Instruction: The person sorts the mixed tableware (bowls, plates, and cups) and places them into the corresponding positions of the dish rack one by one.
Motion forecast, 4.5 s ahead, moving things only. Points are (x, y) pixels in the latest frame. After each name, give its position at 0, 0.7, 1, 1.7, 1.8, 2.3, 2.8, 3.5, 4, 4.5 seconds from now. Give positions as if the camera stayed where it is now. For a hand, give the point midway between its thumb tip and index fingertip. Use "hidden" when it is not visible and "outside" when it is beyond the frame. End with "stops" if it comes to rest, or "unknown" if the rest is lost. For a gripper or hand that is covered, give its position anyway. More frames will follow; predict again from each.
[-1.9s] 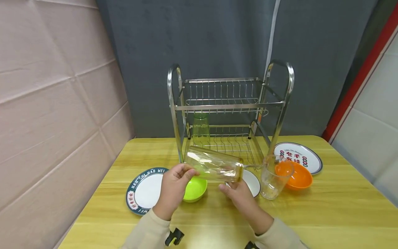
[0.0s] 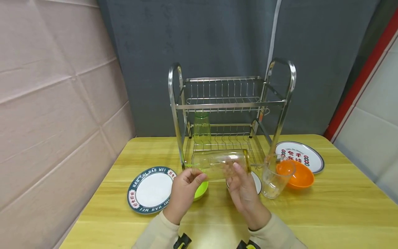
yellow translucent cup: (221, 164) (222, 164) (223, 164) (226, 158) (227, 158) (230, 151) (231, 145) (229, 143) (227, 142) (225, 141)
left hand: (206, 176) (207, 176) (206, 176) (199, 171) (196, 170) (183, 159) (177, 148) (178, 134) (180, 130) (181, 129)
right hand: (234, 162) (236, 161) (236, 160) (236, 154) (237, 152) (239, 144) (236, 137) (231, 136) (227, 134) (224, 133)

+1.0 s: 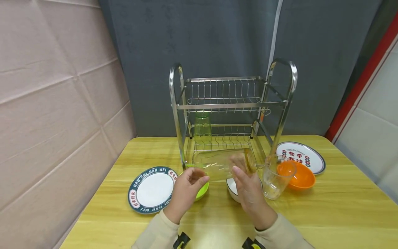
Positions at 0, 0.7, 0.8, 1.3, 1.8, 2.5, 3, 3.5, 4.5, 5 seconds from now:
yellow translucent cup: (224, 164) (227, 159) (228, 158) (231, 152) (232, 145) (230, 144) (228, 142) (226, 142) (223, 142) (221, 145)
left hand: (207, 176) (199, 172) (197, 170) (184, 160) (178, 148) (179, 134) (181, 130) (181, 129) (182, 132) (183, 133)
right hand: (236, 161) (237, 154) (238, 152) (240, 144) (237, 137) (232, 136) (228, 134) (225, 133) (221, 134) (218, 137)

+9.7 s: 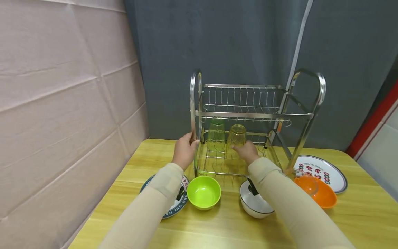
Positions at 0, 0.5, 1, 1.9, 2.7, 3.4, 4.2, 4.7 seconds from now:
yellow translucent cup: (236, 143) (236, 142) (236, 142) (235, 137) (235, 135) stops
right hand: (239, 146) (240, 147) (242, 147) (241, 145) (242, 142) (241, 141) (241, 140) (240, 136)

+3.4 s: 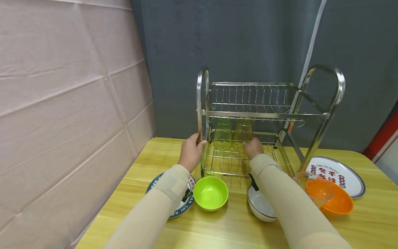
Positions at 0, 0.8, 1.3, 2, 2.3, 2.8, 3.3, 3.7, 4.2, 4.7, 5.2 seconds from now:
left hand: (205, 140) (205, 139) (204, 139) (203, 137) (203, 137) (200, 142) (201, 153) (208, 158) (218, 165) (233, 170) (247, 176)
right hand: (250, 141) (249, 140) (249, 136) (242, 140) (241, 146) (240, 157) (246, 169) (249, 175) (256, 182) (273, 181) (285, 181)

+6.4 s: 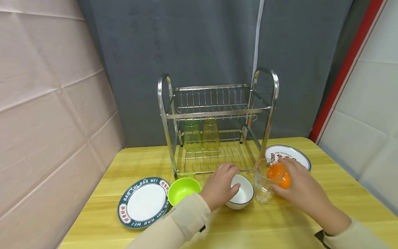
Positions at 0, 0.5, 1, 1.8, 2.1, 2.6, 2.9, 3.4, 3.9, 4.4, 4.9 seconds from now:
clear colorless cup: (267, 181) (267, 181) (267, 181) (267, 181) (267, 181) (267, 181) (275, 179) (275, 180) (275, 181) (277, 179) (273, 175)
left hand: (241, 178) (246, 179) (256, 179) (271, 184) (271, 185) (268, 185) (266, 185) (265, 188) (266, 190) (265, 190) (256, 186)
right hand: (276, 175) (282, 177) (283, 184) (291, 189) (292, 190) (291, 190) (291, 190) (291, 190) (292, 190) (290, 190) (288, 192)

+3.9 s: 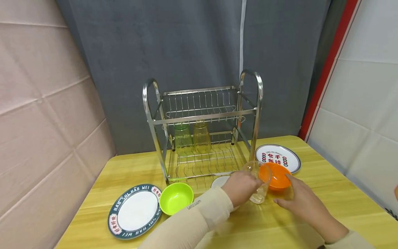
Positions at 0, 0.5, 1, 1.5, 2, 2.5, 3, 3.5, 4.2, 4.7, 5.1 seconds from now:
clear colorless cup: (258, 182) (256, 180) (250, 176) (241, 170) (239, 164) (235, 163) (231, 161) (226, 161) (221, 161) (218, 163) (218, 163)
left hand: (256, 190) (255, 191) (246, 187) (234, 180) (224, 171) (217, 168) (213, 168) (207, 169) (202, 171) (201, 174) (202, 175)
right hand: (282, 189) (280, 189) (278, 190) (273, 188) (263, 183) (246, 177) (238, 173) (231, 169) (227, 162) (224, 162) (224, 160)

